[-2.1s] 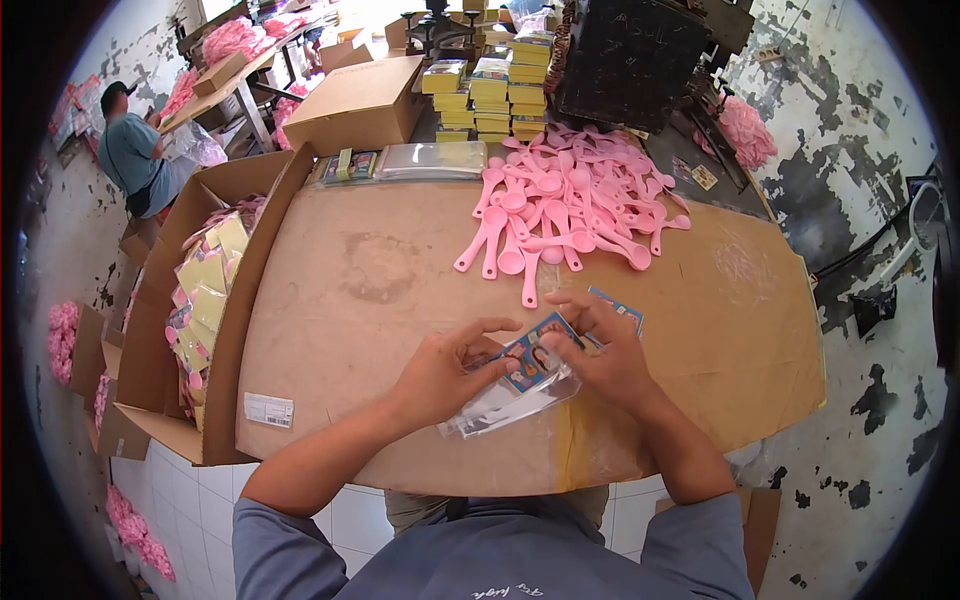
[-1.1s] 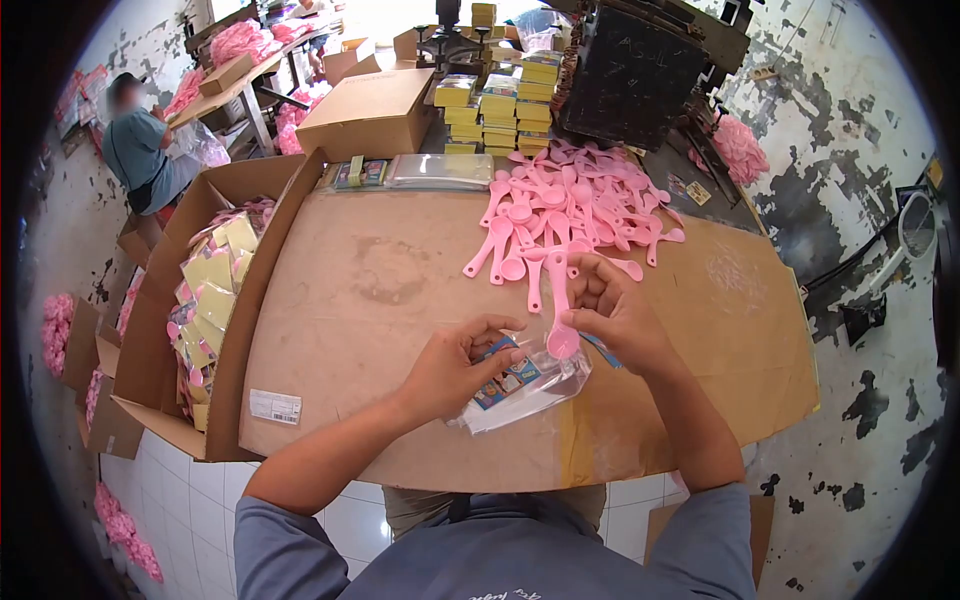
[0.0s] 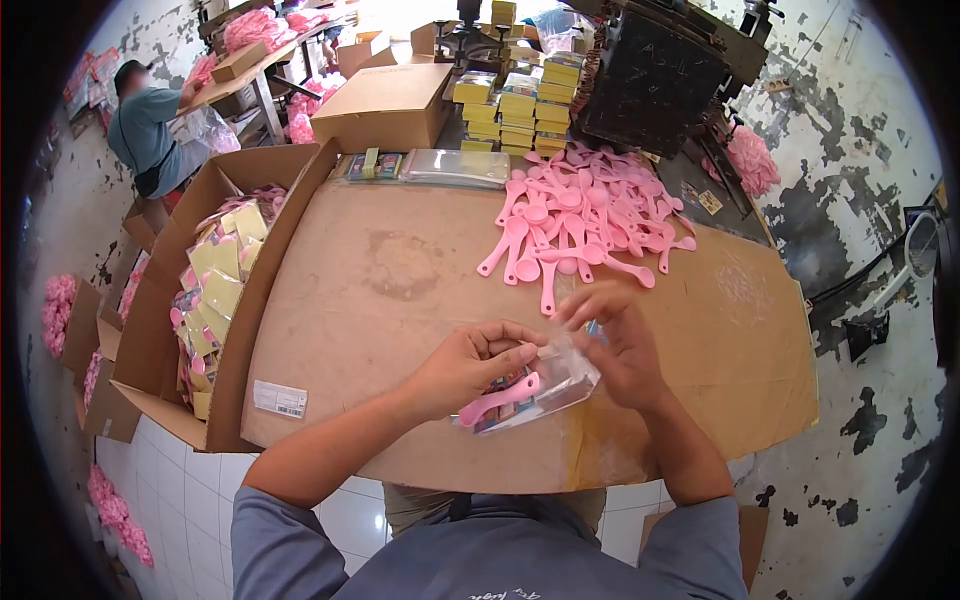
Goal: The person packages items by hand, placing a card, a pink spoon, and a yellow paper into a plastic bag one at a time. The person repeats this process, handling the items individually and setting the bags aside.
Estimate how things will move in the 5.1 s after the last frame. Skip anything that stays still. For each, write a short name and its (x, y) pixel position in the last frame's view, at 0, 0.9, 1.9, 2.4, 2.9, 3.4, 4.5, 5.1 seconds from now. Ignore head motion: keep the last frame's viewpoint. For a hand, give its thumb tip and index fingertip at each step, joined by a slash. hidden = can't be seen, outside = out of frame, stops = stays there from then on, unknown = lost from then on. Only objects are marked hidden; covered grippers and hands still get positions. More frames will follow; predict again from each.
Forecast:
blue picture card with yellow back: (498, 396) (533, 400) (529, 385) (532, 389) (545, 374) (545, 374) (242, 201) hidden
clear plastic bag: (510, 390) (533, 387) (530, 376) (532, 384) (546, 371) (545, 376) (242, 198) hidden
pink plastic spoon: (499, 399) hidden hidden hidden (537, 414) (540, 414) (253, 162) hidden
left hand: (532, 351)/(543, 350) (530, 360)/(542, 320) (525, 342)/(530, 314) (526, 342)/(527, 320) (521, 342)/(527, 331) (516, 343)/(528, 335) (327, 229)/(360, 201) (523, 358)/(521, 334)
right hand: (570, 343)/(567, 333) (577, 318)/(583, 301) (755, 280)/(754, 266) (565, 365)/(554, 335) (572, 341)/(563, 334) (577, 344)/(565, 338) (644, 308)/(643, 286) (636, 324)/(637, 311)

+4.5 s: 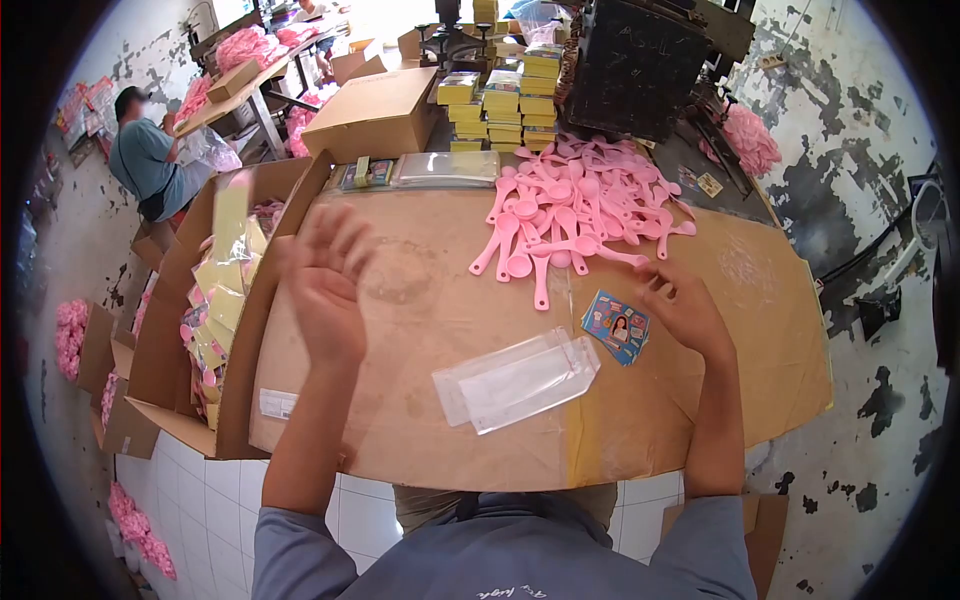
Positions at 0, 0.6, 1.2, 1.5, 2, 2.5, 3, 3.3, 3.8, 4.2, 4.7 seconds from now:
blue picture card with yellow back: (617, 324) (617, 313) (559, 345) (576, 298) (559, 325) (575, 304) (544, 347) (517, 353) (499, 370) (499, 383) (498, 396)
pink plastic spoon: (619, 258) (619, 258) (619, 258) (619, 258) (619, 258) (619, 258) (619, 258) (619, 258) (610, 268) (570, 304) (546, 324)
left hand: (309, 240)/(341, 210) (516, 355)/(512, 331) (489, 317)/(494, 299) (514, 343)/(516, 322) (525, 361)/(524, 332) (526, 363)/(527, 333) (527, 370)/(531, 336) (524, 359)/(528, 328) (517, 350)/(524, 330) (528, 367)/(535, 338) (526, 362)/(538, 345)
right hand: (639, 298)/(638, 274) (633, 314)/(633, 301) (576, 346)/(569, 330) (592, 308)/(593, 282) (584, 324)/(574, 305) (598, 304)/(614, 273) (560, 342)/(566, 305) (556, 345)/(552, 322) (617, 276)/(617, 252) (574, 290)/(585, 245) (556, 309)/(569, 270)

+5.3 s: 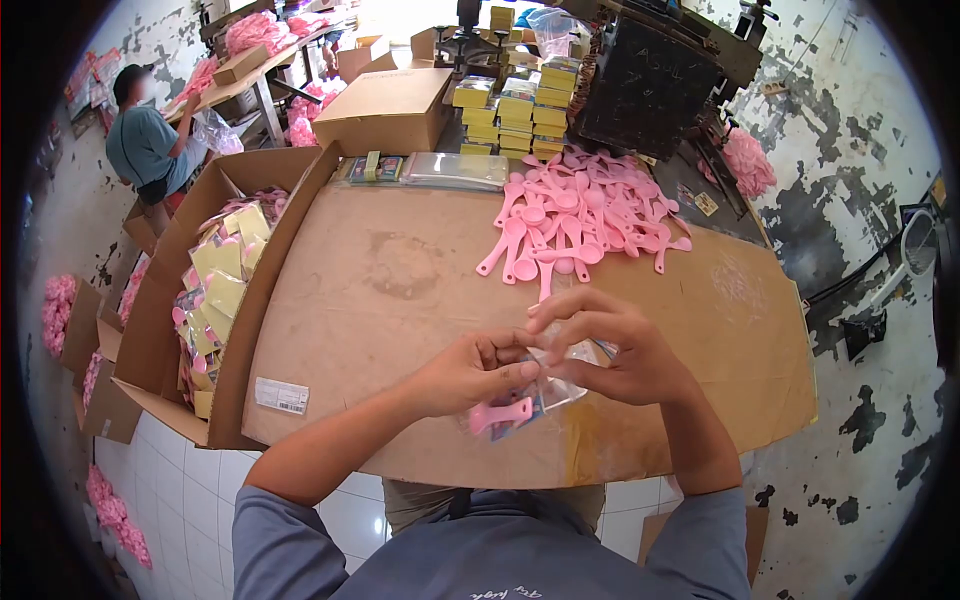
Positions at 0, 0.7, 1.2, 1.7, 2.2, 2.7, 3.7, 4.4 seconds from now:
blue picture card with yellow back: (510, 408) (539, 379) (527, 398) (531, 379) (531, 377) (532, 377) (541, 367) (545, 370)
clear plastic bag: (516, 396) (539, 372) (527, 389) (531, 371) (532, 368) (532, 371) (541, 366) (545, 370)
pink plastic spoon: (501, 412) (504, 422) (506, 428) (516, 408) hidden hidden (535, 396) (544, 406)
left hand: (533, 363)/(550, 342) (523, 353)/(539, 321) (523, 365)/(531, 321) (519, 347)/(531, 320) (517, 331)/(523, 311) (511, 326)/(516, 312) (524, 342)/(534, 327) (508, 326)/(524, 327)
right hand: (565, 365)/(557, 350) (577, 314)/(577, 287) (546, 335)/(547, 315) (742, 270)/(737, 267) (667, 299)/(669, 276) (548, 357)/(538, 336) (564, 347)/(555, 329) (577, 338)/(565, 330)

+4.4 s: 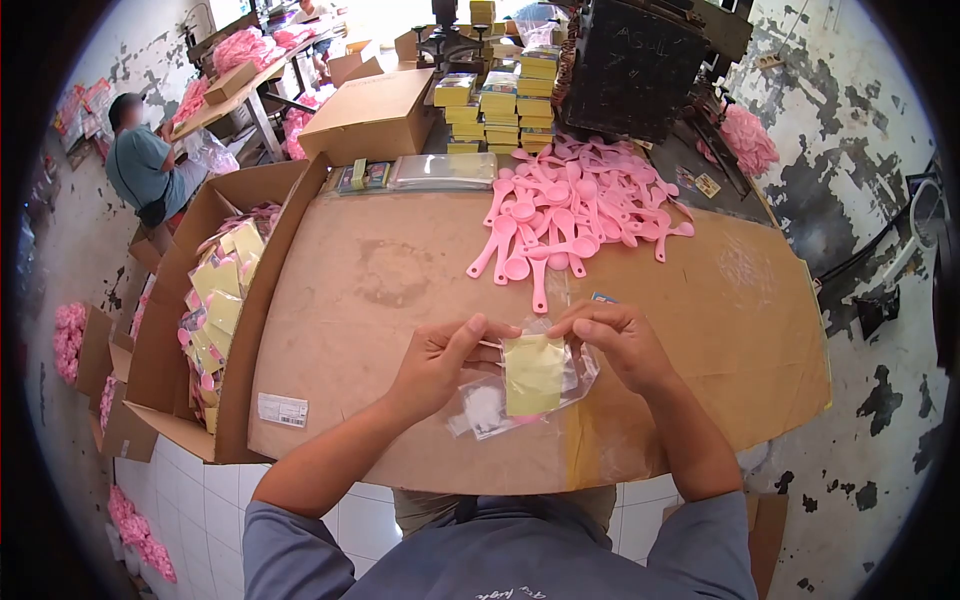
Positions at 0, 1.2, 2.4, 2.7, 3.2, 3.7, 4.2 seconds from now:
blue picture card with yellow back: (534, 375) (391, 225) hidden hidden hidden hidden hidden
clear plastic bag: (534, 375) (397, 228) hidden hidden hidden hidden hidden
pink plastic spoon: (528, 417) (443, 242) hidden hidden hidden hidden hidden
blue picture card with yellow back: (605, 300) (605, 300) (562, 374) (573, 352) (587, 313) (559, 334) (510, 362)
clear plastic bag: hidden (491, 374) (502, 368) (487, 375) (506, 382) (511, 384) (505, 379)
left hand: (492, 333)/(511, 332) (368, 262)/(375, 244) (501, 347)/(493, 337) (496, 329)/(493, 304) (506, 350)/(506, 321) (523, 375)/(526, 339) (514, 362)/(518, 333)
right hand: (567, 341)/(554, 332) (603, 307)/(602, 267) (570, 374)/(565, 360) (577, 356)/(570, 337) (582, 326)/(579, 299) (554, 349)/(558, 314) (568, 295)/(562, 273)

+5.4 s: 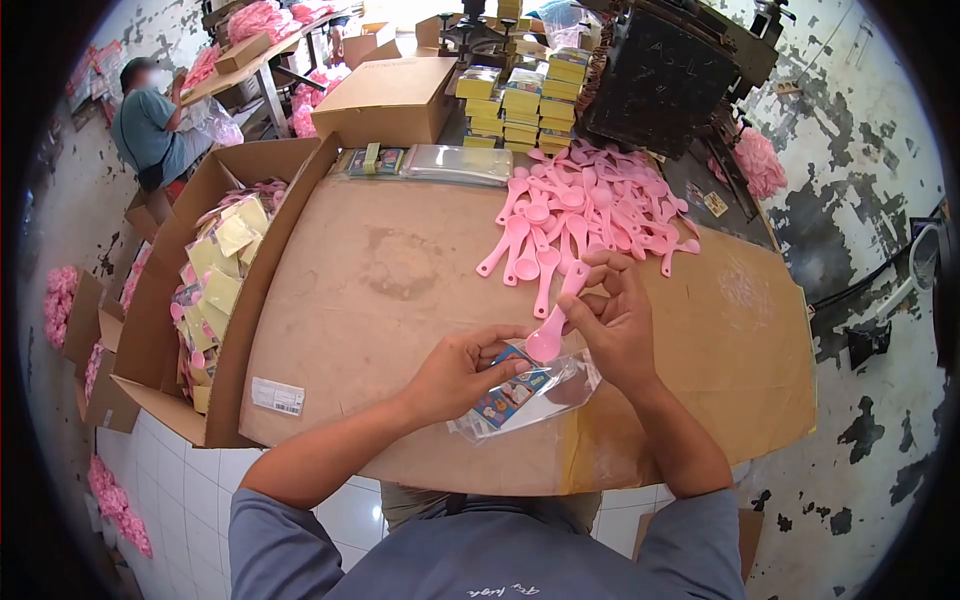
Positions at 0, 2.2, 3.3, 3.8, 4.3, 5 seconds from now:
blue picture card with yellow back: (507, 387) (517, 394) (539, 379) (537, 385) (534, 371) (248, 185)
clear plastic bag: (502, 390) (517, 388) (539, 376) (537, 385) (534, 373) (248, 185)
pink plastic spoon: (558, 312) hidden (533, 417) (535, 423) (532, 411) hidden
left hand: (522, 365)/(532, 335) (514, 355)/(528, 315) (517, 354)/(531, 341) (514, 352)/(530, 345) (513, 347)/(525, 333) (430, 275)/(434, 254)
right hand: (562, 301)/(582, 259) (760, 306)/(764, 286) (565, 352)/(560, 346) (566, 358)/(559, 348) (556, 375)/(547, 331) (620, 328)/(626, 298)

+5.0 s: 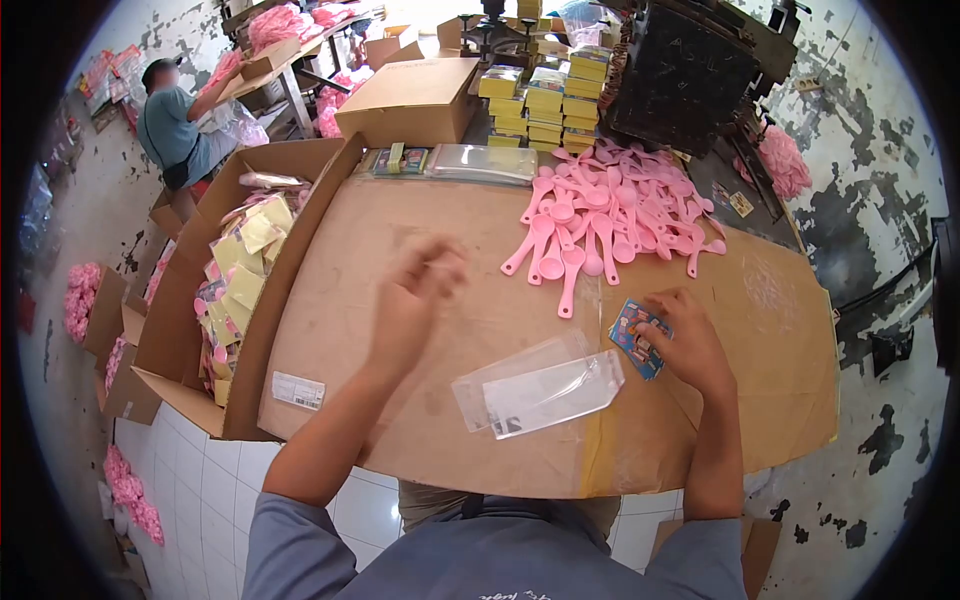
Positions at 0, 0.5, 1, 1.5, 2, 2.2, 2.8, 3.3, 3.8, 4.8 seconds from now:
blue picture card with yellow back: (639, 334) (642, 331) (586, 375) (597, 350) (550, 369) (532, 378) (521, 355) (527, 384) (530, 412) (537, 409)
clear plastic bag: (525, 378) (537, 382) (523, 371) (520, 386) (530, 384) (523, 384) (511, 363) (518, 390) (524, 406) (529, 405)
pink plastic spoon: hidden hidden hidden hidden hidden hidden (609, 253) (599, 351) (575, 381) hidden
left hand: (452, 272)/(457, 251) (537, 359)/(531, 344) (520, 329)/(527, 322) (544, 358)/(548, 361) (542, 364)/(548, 359) (534, 356)/(541, 351) (527, 336)/(535, 327) (543, 361)/(552, 349) (552, 388)/(555, 376) (554, 396)/(566, 369)
right hand: (645, 329)/(651, 299) (656, 322)/(659, 302) (591, 370)/(586, 358) (602, 353)/(600, 319) (584, 361)/(580, 339) (575, 365)/(571, 355) (614, 269)/(613, 256) (607, 358)/(597, 342) (579, 383)/(566, 337) (573, 378)/(578, 367)

